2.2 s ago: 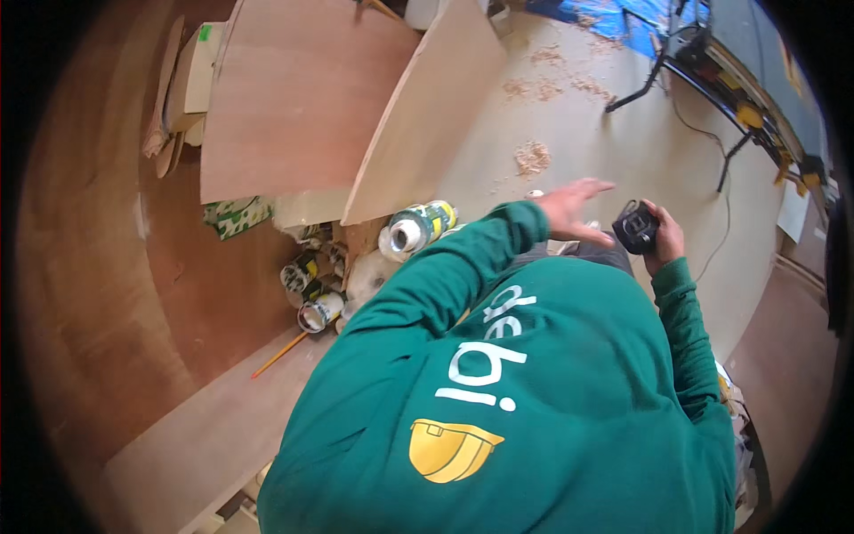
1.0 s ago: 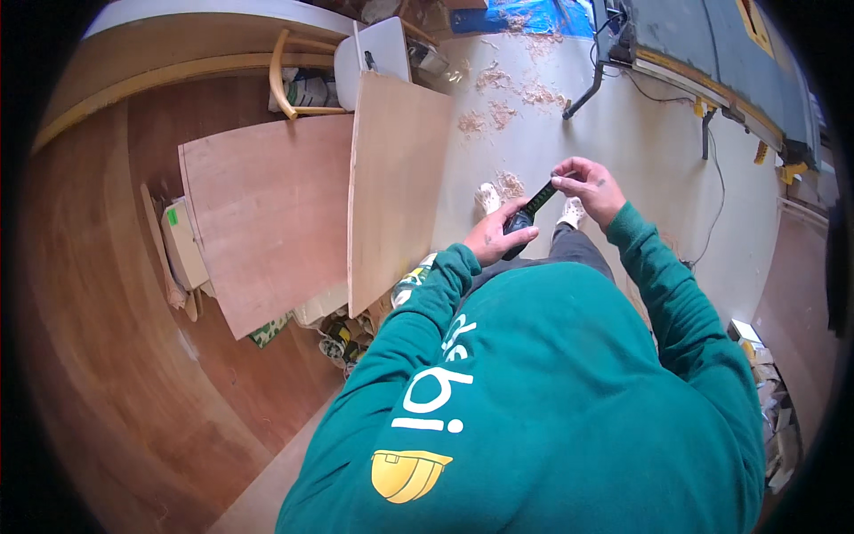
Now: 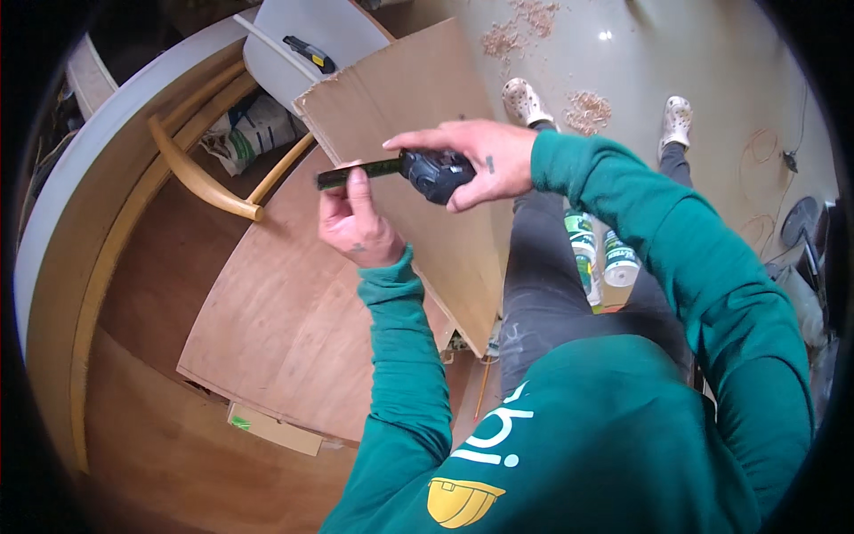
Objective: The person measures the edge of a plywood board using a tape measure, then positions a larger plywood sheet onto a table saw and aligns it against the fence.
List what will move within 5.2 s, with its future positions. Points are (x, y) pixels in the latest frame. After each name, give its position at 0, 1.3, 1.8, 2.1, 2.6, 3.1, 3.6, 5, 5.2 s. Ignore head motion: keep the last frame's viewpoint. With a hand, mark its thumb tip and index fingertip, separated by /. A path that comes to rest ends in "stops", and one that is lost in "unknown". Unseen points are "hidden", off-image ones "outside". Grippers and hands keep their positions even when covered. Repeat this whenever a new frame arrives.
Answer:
black tape measure with green markings: (436, 174) (403, 88) (399, 90) stops
left hand: (353, 172)/(349, 164) (329, 124)/(271, 107) (335, 116)/(277, 99) stops
right hand: (459, 202)/(396, 145) (410, 115)/(380, 76) (402, 114)/(372, 75) (402, 115)/(372, 77) unknown

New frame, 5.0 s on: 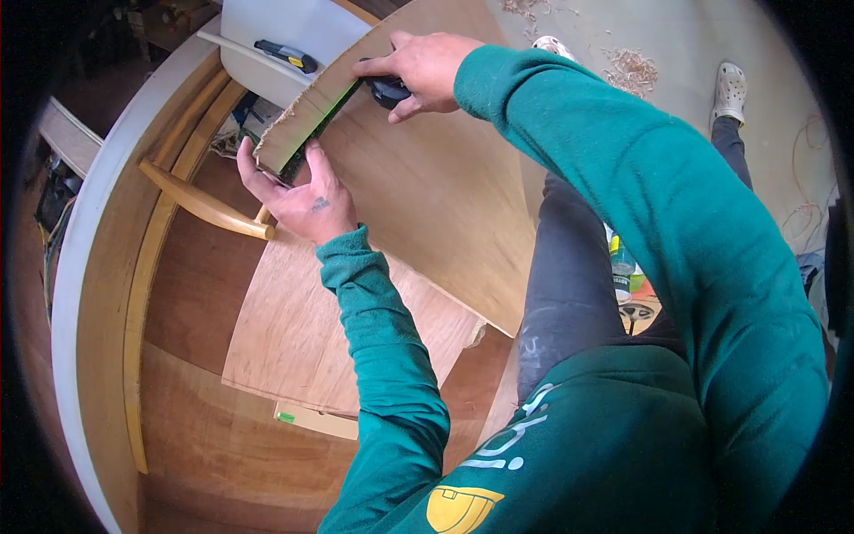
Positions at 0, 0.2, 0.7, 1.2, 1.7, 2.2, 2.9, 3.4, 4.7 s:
black tape measure with green markings: (387, 89) (387, 90) (388, 89) (389, 91) (389, 90) (406, 117) (693, 390) hidden hidden
left hand: (312, 140)/(245, 141) (312, 140)/(246, 141) (313, 138)/(247, 138) (311, 139)/(246, 140) (311, 137)/(250, 137) (312, 149)/(234, 164) (704, 453)/(717, 305) unknown
right hand: (398, 115)/(355, 71) (398, 115)/(357, 69) (398, 115)/(356, 70) (397, 117)/(357, 71) (396, 118)/(356, 71) (414, 149)/(387, 92) (692, 437)/(703, 302) unknown

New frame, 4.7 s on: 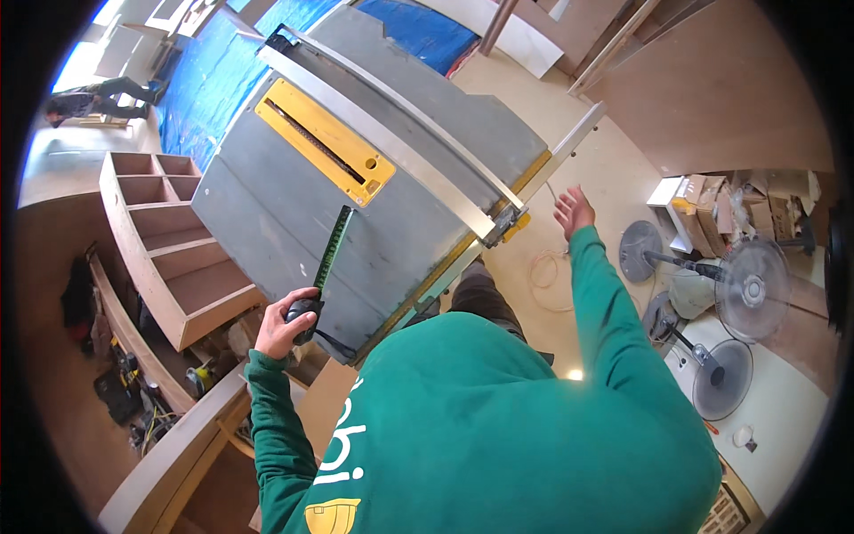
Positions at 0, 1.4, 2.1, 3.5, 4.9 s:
black tape measure with green markings: (303, 318) (311, 340) (314, 336) (315, 327) (328, 290)
left hand: (314, 317)/(316, 295) (326, 343)/(321, 320) (331, 340)/(322, 316) (332, 334)/(327, 309) (346, 292)/(338, 268)

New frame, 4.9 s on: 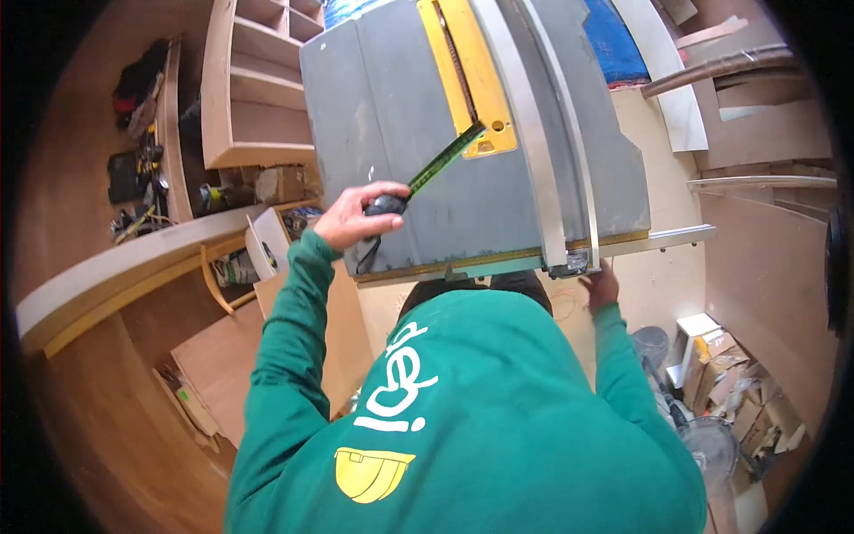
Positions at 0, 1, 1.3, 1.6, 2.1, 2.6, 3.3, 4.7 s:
black tape measure with green markings: (384, 210) (387, 131) (395, 128) stops
silver table saw fence: (544, 100) (553, 104) (559, 111) (561, 111) (561, 113) (562, 111) (569, 115) (568, 117)
left hand: (400, 223)/(405, 196) (404, 141)/(423, 125) (411, 136)/(429, 121) (411, 133)/(429, 118) (411, 127)/(430, 115) stops
right hand: (603, 259)/(593, 255) (597, 269)/(586, 266) (597, 265)/(583, 266) (597, 272)/(591, 262) (596, 273)/(587, 266) (581, 280)/(579, 274) (576, 276)/(582, 266) (575, 276)/(583, 267)

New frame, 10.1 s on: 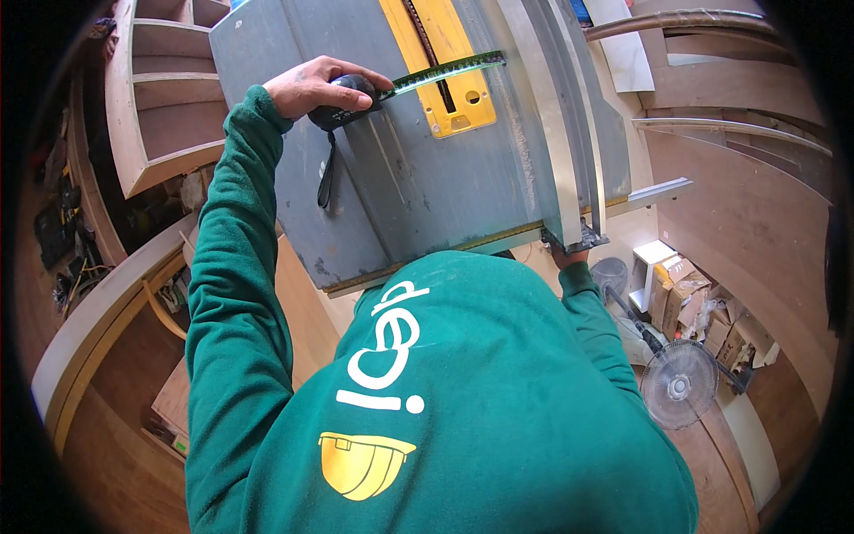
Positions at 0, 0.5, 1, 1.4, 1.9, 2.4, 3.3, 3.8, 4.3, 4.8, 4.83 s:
black tape measure with green markings: (344, 100) (344, 101) (343, 100) (344, 101) (344, 100) (344, 100) (344, 101) (361, 101) (364, 102) (198, 258) (189, 278)
silver table saw fence: (556, 83) (556, 83) (556, 84) (557, 80) (549, 69) (550, 67) (549, 67) (563, 35) stops
left hand: (366, 105)/(383, 87) (367, 104)/(384, 87) (368, 104)/(384, 87) (368, 102)/(384, 88) (368, 103)/(387, 82) (369, 102)/(388, 81) (370, 101)/(389, 82) (391, 101)/(397, 80) (402, 105)/(403, 83) (222, 274)/(217, 223) (211, 292)/(203, 246)
right hand: (550, 233)/(553, 221) (548, 232)/(554, 220) (546, 234)/(553, 221) (545, 237)/(554, 222) (545, 238)/(551, 225) (545, 239)/(552, 225) (544, 240)/(552, 223) (558, 239)/(567, 223) (565, 241)/(573, 226) (561, 231)/(571, 218) (559, 233)/(571, 218)

